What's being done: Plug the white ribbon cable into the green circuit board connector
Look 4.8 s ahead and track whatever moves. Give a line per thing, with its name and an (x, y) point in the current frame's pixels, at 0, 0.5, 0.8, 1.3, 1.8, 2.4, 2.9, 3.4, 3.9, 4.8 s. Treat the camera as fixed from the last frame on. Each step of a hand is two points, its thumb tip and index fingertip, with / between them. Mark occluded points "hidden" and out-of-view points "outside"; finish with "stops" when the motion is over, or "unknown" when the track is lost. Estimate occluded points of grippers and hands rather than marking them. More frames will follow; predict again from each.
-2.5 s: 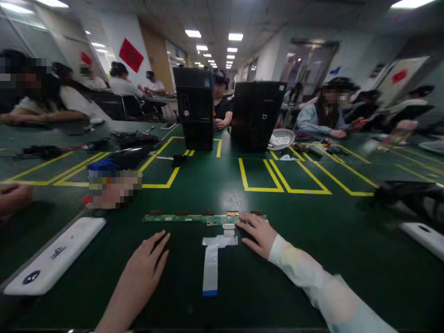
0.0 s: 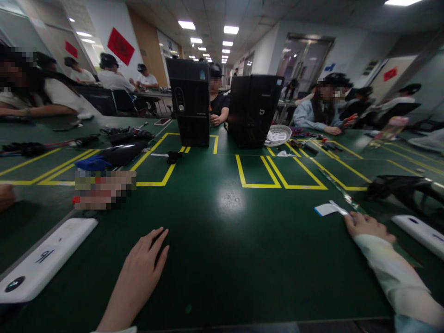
long green circuit board: (349, 201) (349, 201) (349, 201) (349, 201) (349, 201) (349, 201) (349, 201) (350, 201) (336, 210) (246, 210)
white ribbon cable with blue tip: (315, 204) (298, 202) (244, 209) (194, 254) (187, 269) stops

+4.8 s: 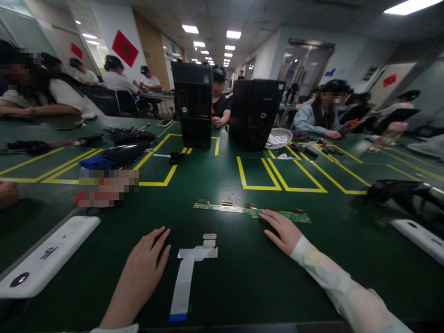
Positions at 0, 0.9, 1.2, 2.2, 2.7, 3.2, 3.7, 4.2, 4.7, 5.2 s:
long green circuit board: (248, 211) (204, 216) stops
white ribbon cable with blue tip: (187, 267) (187, 267) (187, 267) (210, 246) (212, 244) stops
left hand: (170, 247)/(169, 230) (169, 247)/(169, 230) (169, 247)/(170, 230) (230, 258)/(231, 238) (232, 257)/(234, 236) (234, 257)/(233, 236) (234, 257)/(234, 235) (231, 252)/(235, 234) stops
right hand: (266, 231)/(259, 215) (225, 238)/(219, 221) (243, 229)/(236, 217) (242, 239)/(234, 223) (242, 239)/(234, 224) (242, 239)/(234, 223) (240, 243)/(234, 224) stops

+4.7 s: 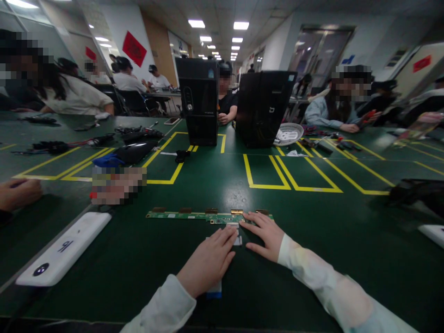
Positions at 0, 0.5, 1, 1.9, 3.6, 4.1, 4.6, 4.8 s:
long green circuit board: (210, 216) (209, 216) (209, 218) (206, 219) hidden (367, 210) stops
white ribbon cable with blue tip: (219, 245) (218, 245) (215, 254) (215, 254) hidden (344, 210) (325, 212) (318, 213)
left hand: (235, 254)/(239, 233) (237, 255)/(240, 234) (233, 254)/(240, 233) (168, 250)/(170, 232) (169, 247)/(170, 228) stops

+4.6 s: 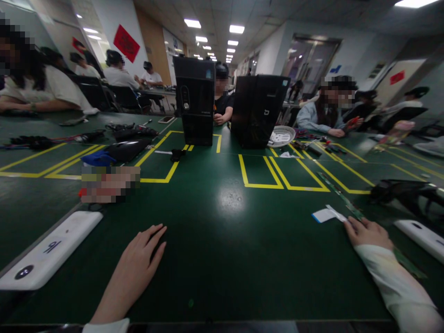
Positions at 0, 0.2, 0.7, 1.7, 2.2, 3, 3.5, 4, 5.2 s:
long green circuit board: (351, 206) (351, 206) (351, 206) (351, 206) (351, 206) (350, 207) (336, 220) (292, 214) (204, 212)
white ribbon cable with blue tip: (314, 210) (308, 211) (248, 201) (187, 258) stops

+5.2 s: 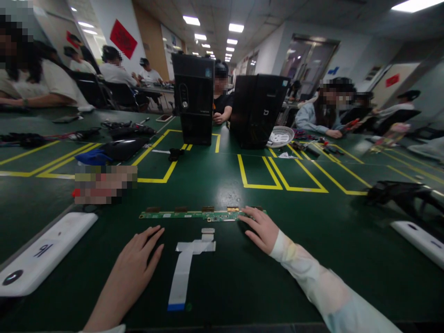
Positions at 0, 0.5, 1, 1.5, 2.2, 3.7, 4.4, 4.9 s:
white ribbon cable with blue tip: (185, 260) (185, 260) (192, 260) (213, 246) stops
left hand: (163, 248)/(163, 229) (169, 249)/(172, 229) (208, 258)/(213, 238) (232, 260)/(233, 233) (233, 261)/(231, 232) (235, 253)/(233, 232) (238, 253)/(234, 230) (240, 251)/(234, 230)

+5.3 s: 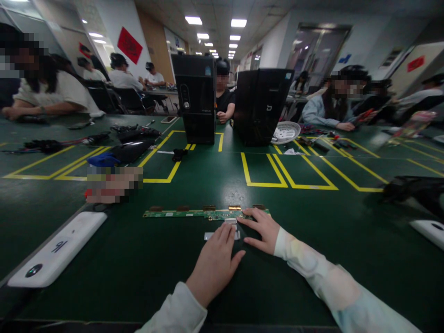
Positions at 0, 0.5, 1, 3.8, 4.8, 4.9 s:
long green circuit board: (206, 214) (206, 214) (207, 214) (366, 209) stops
white ribbon cable with blue tip: (215, 240) (215, 241) (219, 247) (346, 216) (211, 224) (198, 235)
left hand: (243, 251)/(237, 229) (248, 251)/(236, 228) (226, 251)/(225, 226) (160, 243)/(159, 227) stops
right hand: (244, 240)/(237, 219) (244, 241)/(238, 219) (244, 235)/(237, 219) (363, 225)/(368, 223) (232, 222)/(227, 210) (219, 232)/(214, 218)

